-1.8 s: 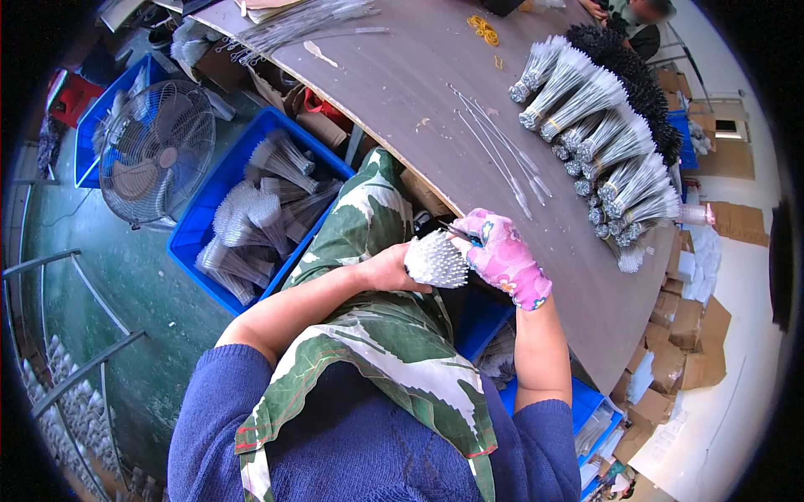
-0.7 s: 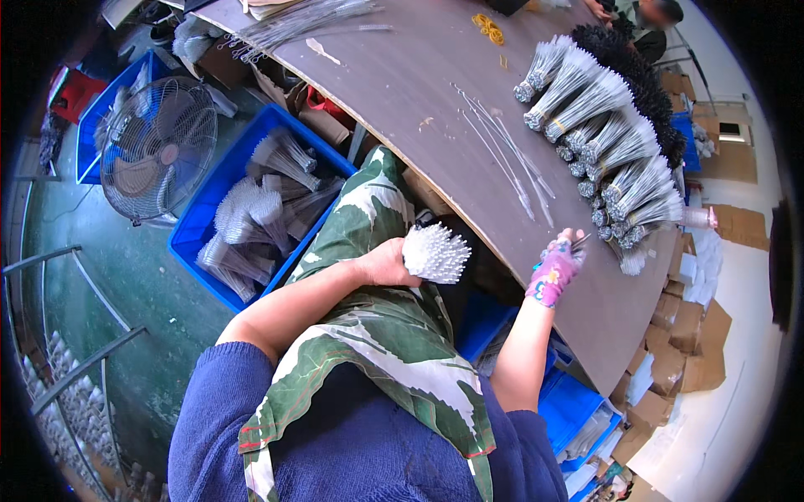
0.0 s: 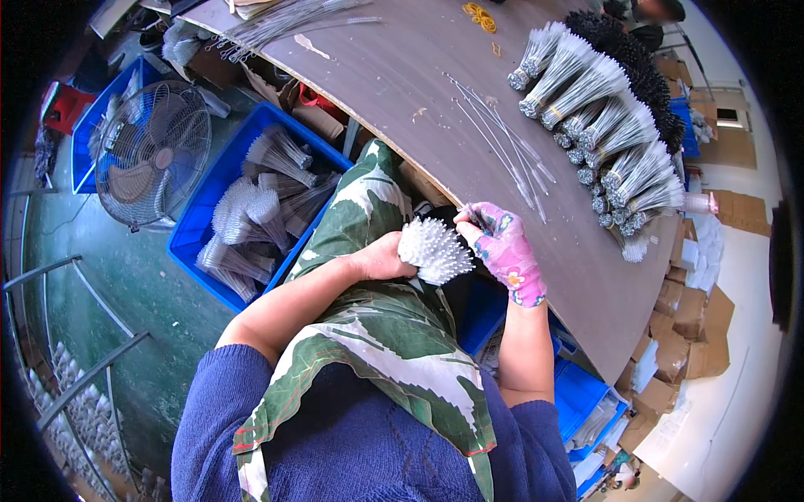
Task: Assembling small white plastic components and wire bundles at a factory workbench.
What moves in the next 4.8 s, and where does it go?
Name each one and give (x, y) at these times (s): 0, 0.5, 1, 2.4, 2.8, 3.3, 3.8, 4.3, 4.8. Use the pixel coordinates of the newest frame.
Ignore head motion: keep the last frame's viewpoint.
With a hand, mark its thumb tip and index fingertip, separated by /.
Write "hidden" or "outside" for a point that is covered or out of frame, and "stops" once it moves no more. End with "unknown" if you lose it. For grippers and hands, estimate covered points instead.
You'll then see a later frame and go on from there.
small snips with teal handles: (477, 220) (466, 218) (454, 222) (487, 255) (469, 257) (479, 256) (475, 268) (473, 281) (470, 281)
left hand: (416, 270)/(430, 252) (418, 273)/(432, 256) (417, 277)/(432, 260) (415, 279)/(437, 250) (419, 289)/(442, 257) (417, 283)/(434, 265) (420, 281)/(435, 261) (426, 278)/(435, 257) (426, 279)/(433, 257)
right hand: (462, 226)/(460, 221) (456, 225)/(451, 219) (446, 229)/(442, 222) (482, 251)/(473, 236) (451, 272)/(452, 243) (469, 266)/(463, 243) (479, 265)/(460, 267) (476, 275)/(466, 286) (471, 275)/(465, 293)

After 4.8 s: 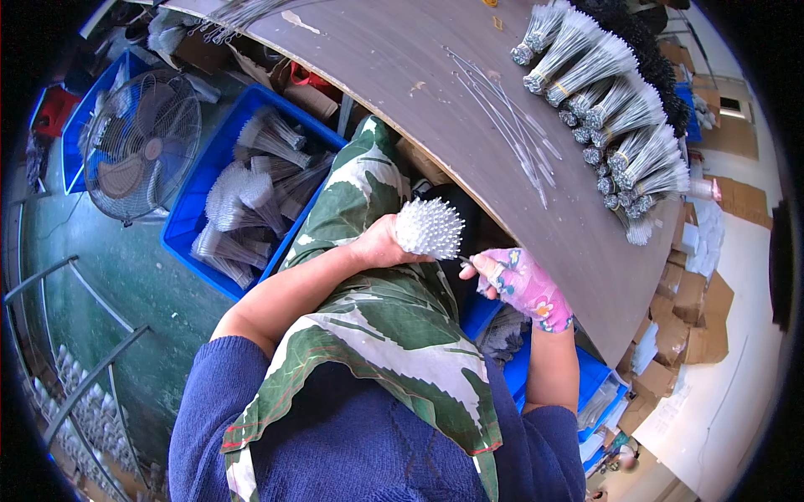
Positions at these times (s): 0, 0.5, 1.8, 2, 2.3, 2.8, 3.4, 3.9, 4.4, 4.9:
bundle of white-tipped wire brushes: (428, 228) (442, 203) (449, 216) (452, 216) (452, 217) (454, 223) (454, 219) (450, 220) (456, 225) (447, 218)
small snips with teal handles: (475, 264) (505, 240) (576, 235) (507, 237) (500, 242) (545, 245) (569, 218) (492, 229) (535, 222) (493, 234)
single thin wire brush: hidden hidden hidden hidden hidden (493, 243) (537, 166) hidden hidden hidden
left hand: (428, 260)/(435, 238) (446, 244)/(446, 219) (454, 259)/(448, 228) (457, 261)/(450, 230) (457, 261)/(452, 229) (454, 268)/(451, 229) (456, 258)/(453, 234) (455, 254)/(450, 245) (450, 257)/(451, 248) (445, 261)/(443, 210)
right hand: (477, 258)/(469, 277) (482, 244)/(475, 244) (550, 228)/(553, 222) (486, 237)/(488, 228) (482, 238)/(491, 226) (553, 234)/(551, 233) (572, 199)/(568, 195) (476, 225)/(483, 211) (503, 220)/(511, 203) (456, 243)/(476, 209)

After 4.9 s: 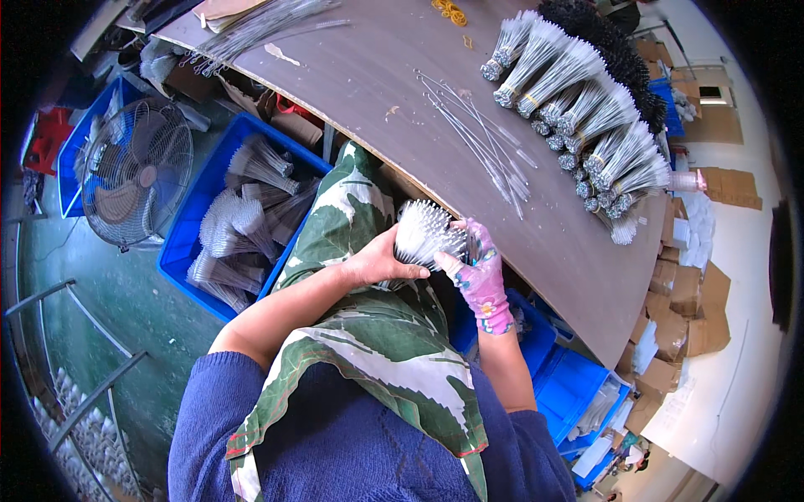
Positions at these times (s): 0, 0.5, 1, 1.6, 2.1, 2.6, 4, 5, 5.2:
bundle of white-tipped wire brushes: (427, 235) (425, 237) (416, 234) (410, 233) (413, 234) (410, 236) (420, 251) (425, 264) (429, 265)
small snips with teal handles: (471, 246) (453, 267) (489, 252) (475, 244) (493, 251) (554, 226) (635, 295) (470, 229) (482, 236)
single thin wire brush: hidden hidden hidden hidden (450, 250) (517, 172) hidden hidden hidden
left hand: (427, 276)/(424, 227) (427, 271)/(433, 245) (422, 273)/(428, 253) (416, 275)/(423, 251) (417, 275)/(425, 248) (412, 276)/(421, 250) (420, 288)/(432, 264) (421, 297)/(437, 270) (421, 300)/(437, 276)
right hand: (436, 258)/(453, 224) (420, 273)/(449, 239) (473, 245)/(470, 235) (454, 245)/(454, 237) (490, 238)/(492, 238) (559, 203)/(555, 206) (654, 273)/(644, 266) (469, 217)/(453, 212) (471, 225)/(461, 225)

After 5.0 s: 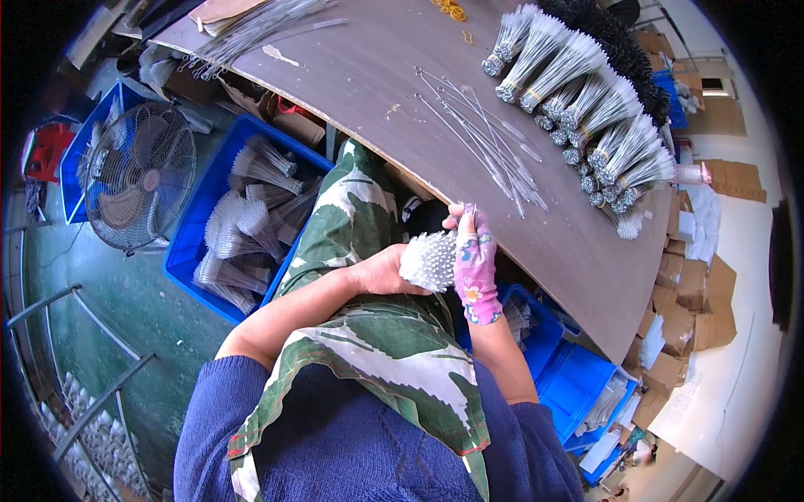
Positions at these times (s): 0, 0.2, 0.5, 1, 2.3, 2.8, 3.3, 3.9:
bundle of white-tipped wire brushes: (428, 261) (433, 262) (432, 270) (435, 272) (423, 239) (425, 243) (427, 237) (424, 228)
small snips with teal handles: (472, 226) (484, 232) (485, 246) (461, 231) (476, 242) (470, 250) (470, 238) (464, 240)
left hand: (426, 295)/(440, 267) (426, 297)/(441, 274) (425, 302)/(442, 281) (425, 304)/(443, 287) (425, 276)/(433, 252) (427, 278)/(435, 256) (431, 272)/(438, 249) (421, 264)/(429, 228)
right hand: (471, 214)/(455, 208) (473, 222)/(464, 222) (464, 252)/(465, 249) (454, 241)/(450, 237) (477, 240)/(472, 254) (465, 255)/(474, 263) (475, 238)/(479, 252) (431, 269)/(445, 206)

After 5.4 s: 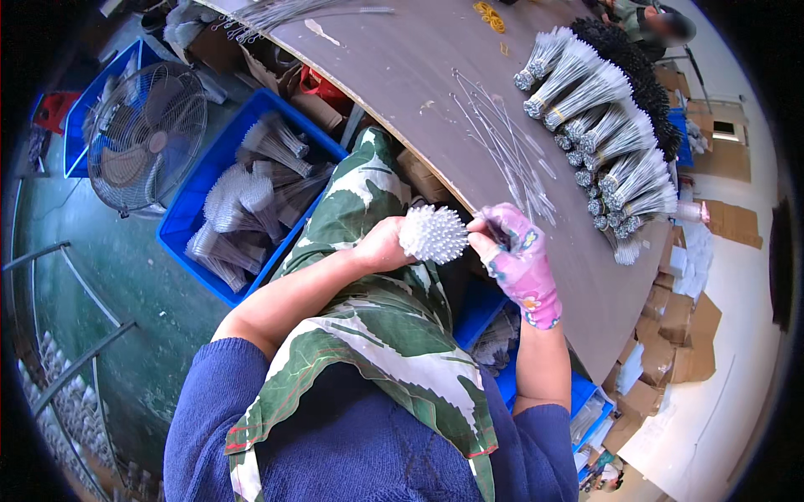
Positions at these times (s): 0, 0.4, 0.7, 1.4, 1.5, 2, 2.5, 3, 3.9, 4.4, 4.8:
bundle of white-tipped wire brushes: (433, 235) (436, 235) (439, 234) (450, 236) (452, 235) (451, 228) (455, 228) (454, 229) (451, 233) stops
small snips with teal handles: (496, 233) (493, 231) (479, 259) (480, 259) (482, 259) (494, 243) (499, 241) (519, 252) (592, 245) (579, 233) (523, 238)
single thin wire brush: hidden hidden hidden hidden hidden hidden hidden hidden (527, 241) (549, 190) hidden
left hand: (426, 252)/(432, 237) (431, 260)/(436, 242) (434, 261)/(437, 241) (443, 259)/(443, 240) (442, 260)/(444, 237) (443, 259)/(445, 232) (455, 256)/(451, 234) (453, 254)/(451, 235) (452, 259)/(449, 235) (445, 257)/(449, 230) (440, 251)/(444, 233)
right hand: (476, 237)/(477, 224) (480, 234)/(479, 224) (489, 256)/(475, 268) (474, 258)/(479, 261) (476, 258)/(481, 259) (476, 251)/(478, 237) (482, 248)/(483, 238) (530, 233)/(508, 243) (579, 232)/(582, 230) (582, 215)/(577, 217) (506, 233)/(505, 221)

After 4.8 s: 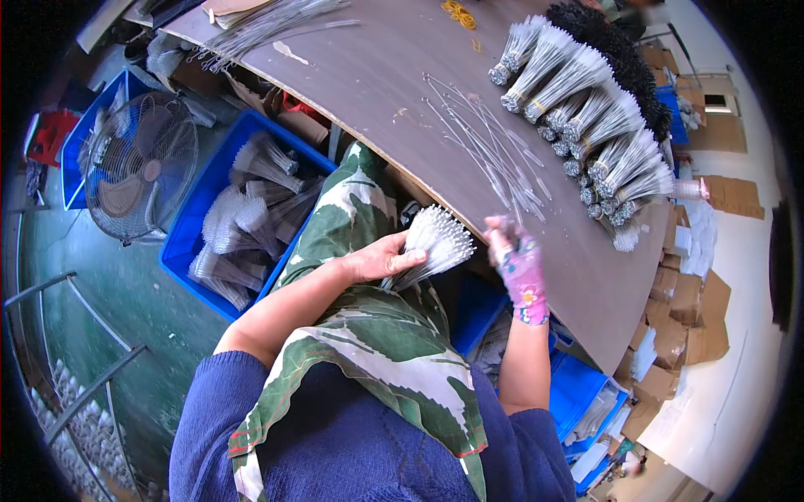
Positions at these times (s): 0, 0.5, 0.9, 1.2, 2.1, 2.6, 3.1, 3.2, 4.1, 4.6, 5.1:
small snips with teal handles: (511, 236) (479, 244) (466, 247) (452, 251) (471, 250) (463, 260) (491, 270) (487, 276) (469, 272) (472, 271) (469, 256)
left hand: (427, 257)/(432, 238) (433, 281)/(433, 237) (434, 283)/(439, 253) (437, 286)/(442, 252) (428, 281)/(434, 249) (422, 262)/(442, 247) (427, 267)/(446, 251) (428, 271)/(442, 253) (424, 277)/(432, 260) (427, 281)/(436, 262) (429, 285)/(442, 252)
right hand: (493, 232)/(491, 220) (463, 252)/(464, 231) (452, 247)/(457, 237) (448, 251)/(446, 238) (435, 267)/(452, 228) (428, 272)/(451, 227) (499, 256)/(475, 264) (490, 257)/(471, 276) (466, 266)/(469, 283) (471, 263)/(475, 283) (440, 285)/(447, 215)

